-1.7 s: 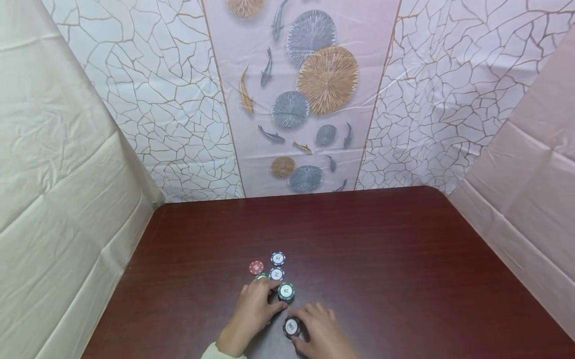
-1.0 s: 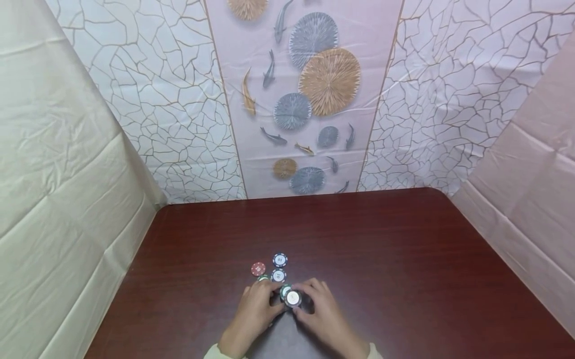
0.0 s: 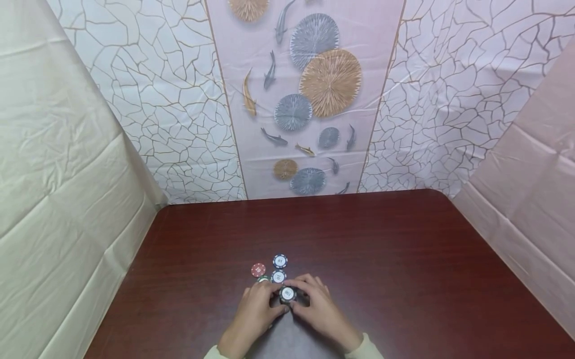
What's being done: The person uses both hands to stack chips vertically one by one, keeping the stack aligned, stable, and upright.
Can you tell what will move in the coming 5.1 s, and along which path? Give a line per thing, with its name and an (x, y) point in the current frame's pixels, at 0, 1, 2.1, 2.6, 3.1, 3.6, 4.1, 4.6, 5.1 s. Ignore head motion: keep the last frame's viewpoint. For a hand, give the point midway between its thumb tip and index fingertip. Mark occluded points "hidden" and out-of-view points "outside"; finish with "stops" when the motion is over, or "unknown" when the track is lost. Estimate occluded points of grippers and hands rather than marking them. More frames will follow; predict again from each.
blue poker chip: (280, 261) (280, 261) (282, 262) (279, 260) (277, 260) (279, 268) (281, 284) (286, 293) (288, 293)
left hand: (295, 297) (289, 293) (289, 256) (289, 258) (287, 258) (289, 268) (291, 284) (297, 292) (295, 286)

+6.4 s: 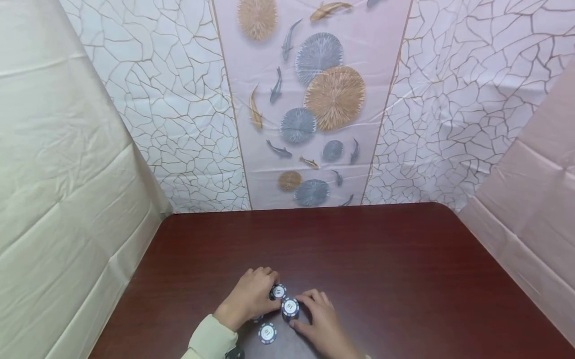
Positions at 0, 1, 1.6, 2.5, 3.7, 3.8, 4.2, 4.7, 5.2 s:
blue poker chip: (279, 291) (276, 293) (287, 306) stops
green poker chip: hidden hidden hidden hidden (262, 296) (263, 296) (265, 294) (266, 290) (274, 295)
left hand: (287, 291) (288, 292) (297, 306) (299, 306) (271, 297) (271, 297) (273, 293) (277, 290) (286, 296)

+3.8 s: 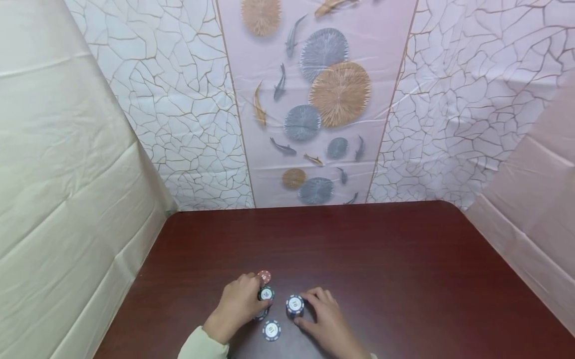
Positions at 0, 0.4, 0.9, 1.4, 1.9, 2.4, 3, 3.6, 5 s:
green poker chip: (267, 294) (269, 292) (270, 288) (278, 293) (289, 299) (291, 302) (293, 302) stops
left hand: (275, 295) (277, 292) (282, 289) (290, 295) (300, 301) (301, 304) (301, 303) (303, 303) (273, 284)

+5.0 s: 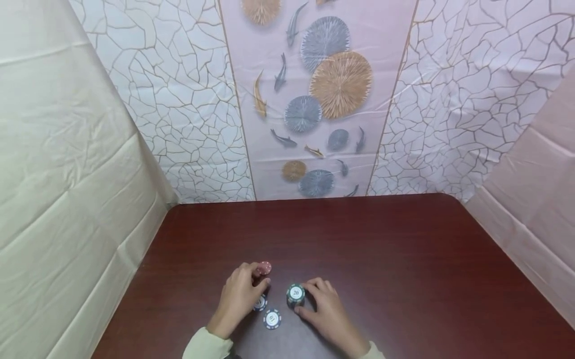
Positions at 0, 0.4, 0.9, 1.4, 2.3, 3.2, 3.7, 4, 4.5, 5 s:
blue poker chip: (261, 302) (260, 300) (258, 300) (258, 300) (259, 298) (271, 295) (280, 294) (288, 294) (296, 291) (296, 291)
left hand: (274, 276) (272, 290) (267, 300) (268, 299) (271, 296) (281, 296) (291, 296) (300, 295) (305, 290) (305, 290)

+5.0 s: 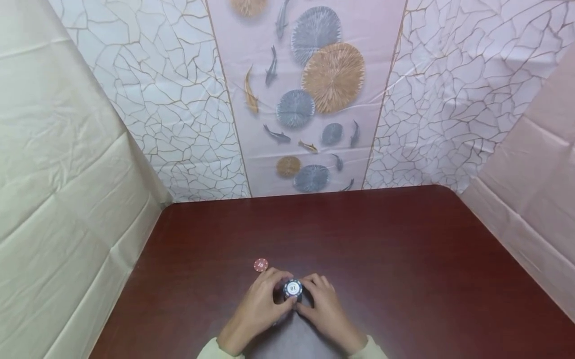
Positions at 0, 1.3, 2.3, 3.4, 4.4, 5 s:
blue poker chip: hidden (269, 316) (280, 290) (292, 288) stops
left hand: (301, 287) (277, 315) (289, 288) (303, 285) (269, 264) (270, 269)

